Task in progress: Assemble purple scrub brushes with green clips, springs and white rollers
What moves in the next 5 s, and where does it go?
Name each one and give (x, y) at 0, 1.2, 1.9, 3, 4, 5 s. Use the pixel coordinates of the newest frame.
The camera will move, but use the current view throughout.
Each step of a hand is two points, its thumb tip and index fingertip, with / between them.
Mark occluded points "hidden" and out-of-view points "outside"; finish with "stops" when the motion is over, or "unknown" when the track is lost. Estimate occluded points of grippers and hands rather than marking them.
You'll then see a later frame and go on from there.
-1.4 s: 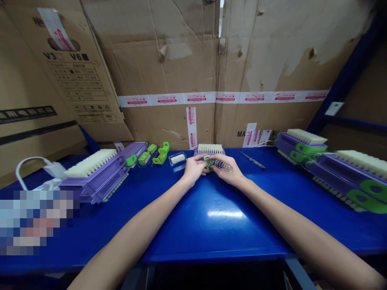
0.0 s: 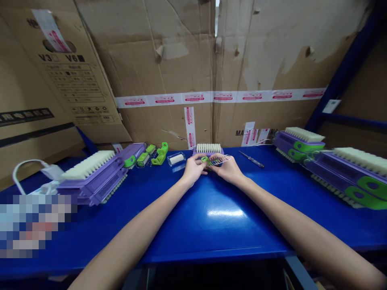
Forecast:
left hand: (210, 162)/(208, 156) (210, 164)/(211, 157) (210, 165)/(211, 157) (210, 167)/(211, 158) (213, 167)/(216, 157) (212, 169)/(212, 160)

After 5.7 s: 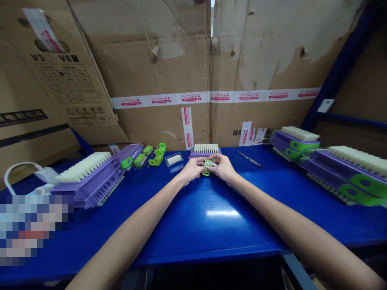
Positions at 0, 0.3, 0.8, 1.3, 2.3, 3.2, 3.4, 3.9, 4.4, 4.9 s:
purple scrub brush with white bristles: (206, 150) (206, 150) (206, 150) (206, 150) (206, 150) (206, 150) (206, 150) (206, 151) (213, 151) (214, 150)
left hand: (210, 169)/(213, 160) (210, 171)/(214, 163) (207, 169)/(209, 159) (210, 173)/(210, 157) (209, 173)/(203, 163) (206, 169)/(200, 165) (206, 169)/(200, 165) (204, 167)/(200, 165) (203, 166)/(198, 165) (205, 163)/(200, 163)
right hand: (208, 168)/(207, 160) (209, 169)/(209, 161) (207, 171)/(206, 160) (207, 165)/(204, 157) (207, 168)/(205, 159) (212, 162)/(210, 159) (213, 162)/(210, 159) (215, 161)/(211, 155) (224, 158)/(221, 150) (213, 158)/(213, 151)

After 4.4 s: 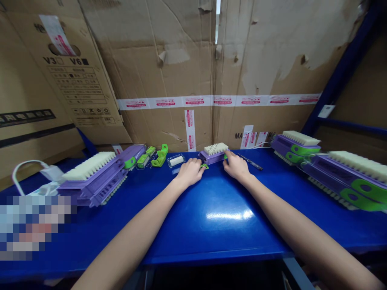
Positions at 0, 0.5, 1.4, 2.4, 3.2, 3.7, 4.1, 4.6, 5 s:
purple scrub brush with white bristles: (215, 153) (216, 152) (217, 152) (217, 152) (216, 155) (213, 158) (213, 158) (210, 161) (203, 166)
green clip with metal spring: (204, 167) (206, 164) (214, 169) (216, 171) (228, 159) stops
left hand: (205, 167)/(200, 167) (207, 165)/(202, 165) (212, 172)/(208, 157) (207, 172)/(212, 162) (215, 175)/(221, 166) (215, 177)/(216, 174) (208, 170)/(213, 156) (216, 180)/(214, 164) (215, 181)/(209, 160)
right hand: (226, 160)/(223, 153) (215, 160)/(215, 153) (219, 163)/(214, 155) (215, 168)/(210, 165) (229, 155)/(228, 150) (228, 156)/(229, 151) (227, 157)/(227, 152) (224, 157)/(224, 153) (227, 155)/(226, 153)

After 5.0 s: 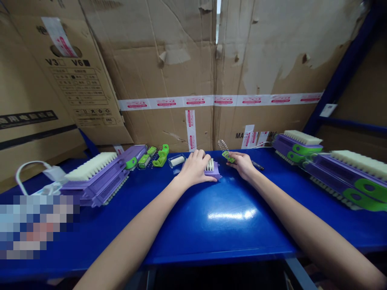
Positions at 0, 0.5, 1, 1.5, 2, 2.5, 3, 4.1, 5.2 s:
purple scrub brush with white bristles: (204, 166) (198, 160) (200, 156) (201, 157) (201, 156) (200, 158) (205, 162) stops
green clip with metal spring: (228, 157) (238, 151) (245, 144) (226, 143) (220, 155) (211, 158) stops
left hand: (216, 181)/(210, 160) (212, 170)/(201, 151) (209, 163)/(199, 143) (211, 165)/(200, 147) (211, 164)/(198, 147) (209, 164)/(197, 151) (210, 166)/(204, 149) (208, 165)/(202, 149) (207, 167)/(206, 150)
right hand: (228, 155)/(227, 153) (235, 149)/(234, 147) (242, 142)/(241, 137) (227, 153)/(221, 145) (219, 159)/(215, 146) (213, 162)/(207, 153) (210, 162)/(208, 155) (210, 162)/(210, 159) (209, 164)/(210, 158)

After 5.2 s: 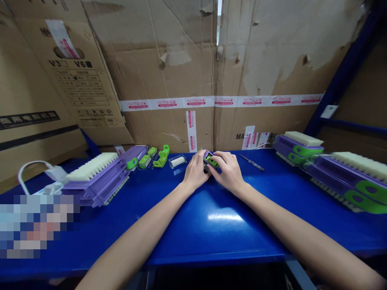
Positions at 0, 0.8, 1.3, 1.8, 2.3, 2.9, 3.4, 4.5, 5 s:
purple scrub brush with white bristles: (207, 161) (213, 157) (213, 158) (213, 158) (212, 158) (211, 159) (205, 159) (212, 158) (217, 162)
green clip with metal spring: (211, 161) (217, 169) (215, 168) (215, 170) (215, 170) (210, 169) (198, 168) hidden hidden
white roller in green holder: (178, 161) (178, 161) (181, 160) (184, 158) hidden hidden hidden (198, 164) (195, 160)
left hand: (208, 168)/(206, 151) (206, 166)/(210, 153) (186, 162)/(182, 155) (189, 152)/(183, 153) (187, 150)/(185, 155) (179, 153)/(173, 153) (180, 152)/(174, 154) (207, 171)/(201, 160) (198, 168)/(204, 161)
right hand: (210, 165)/(210, 159) (220, 159)/(220, 153) (219, 161)/(221, 158) (219, 163)/(220, 159) (219, 163)/(221, 160) (217, 164)/(218, 158) (211, 171)/(206, 165) (225, 154)/(227, 145) (224, 154)/(223, 149)

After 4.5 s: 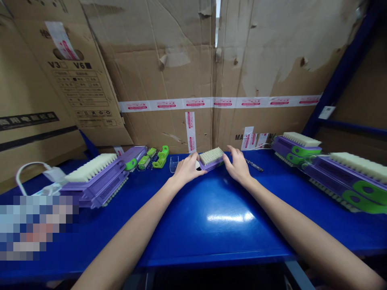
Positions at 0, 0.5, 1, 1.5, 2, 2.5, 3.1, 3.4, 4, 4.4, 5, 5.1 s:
purple scrub brush with white bristles: (211, 159) (216, 162) (218, 160) (218, 160) (217, 163) stops
white roller in green holder: (197, 164) (194, 161) (190, 157) (187, 152) (194, 157) (198, 162) stops
left hand: (206, 172)/(200, 160) (197, 169)/(203, 161) (200, 164)/(204, 161) (196, 148)/(192, 154) (198, 153)/(191, 149) (204, 163)/(198, 156) (202, 161)/(196, 158) (202, 161)/(196, 158) (204, 167)/(198, 158) (203, 168)/(200, 160) (201, 154)/(204, 159) (202, 155)/(205, 158)
right hand: (224, 155)/(226, 146) (223, 155)/(222, 150) (211, 171)/(215, 149) (212, 170)/(217, 148) (212, 172)/(215, 150) stops

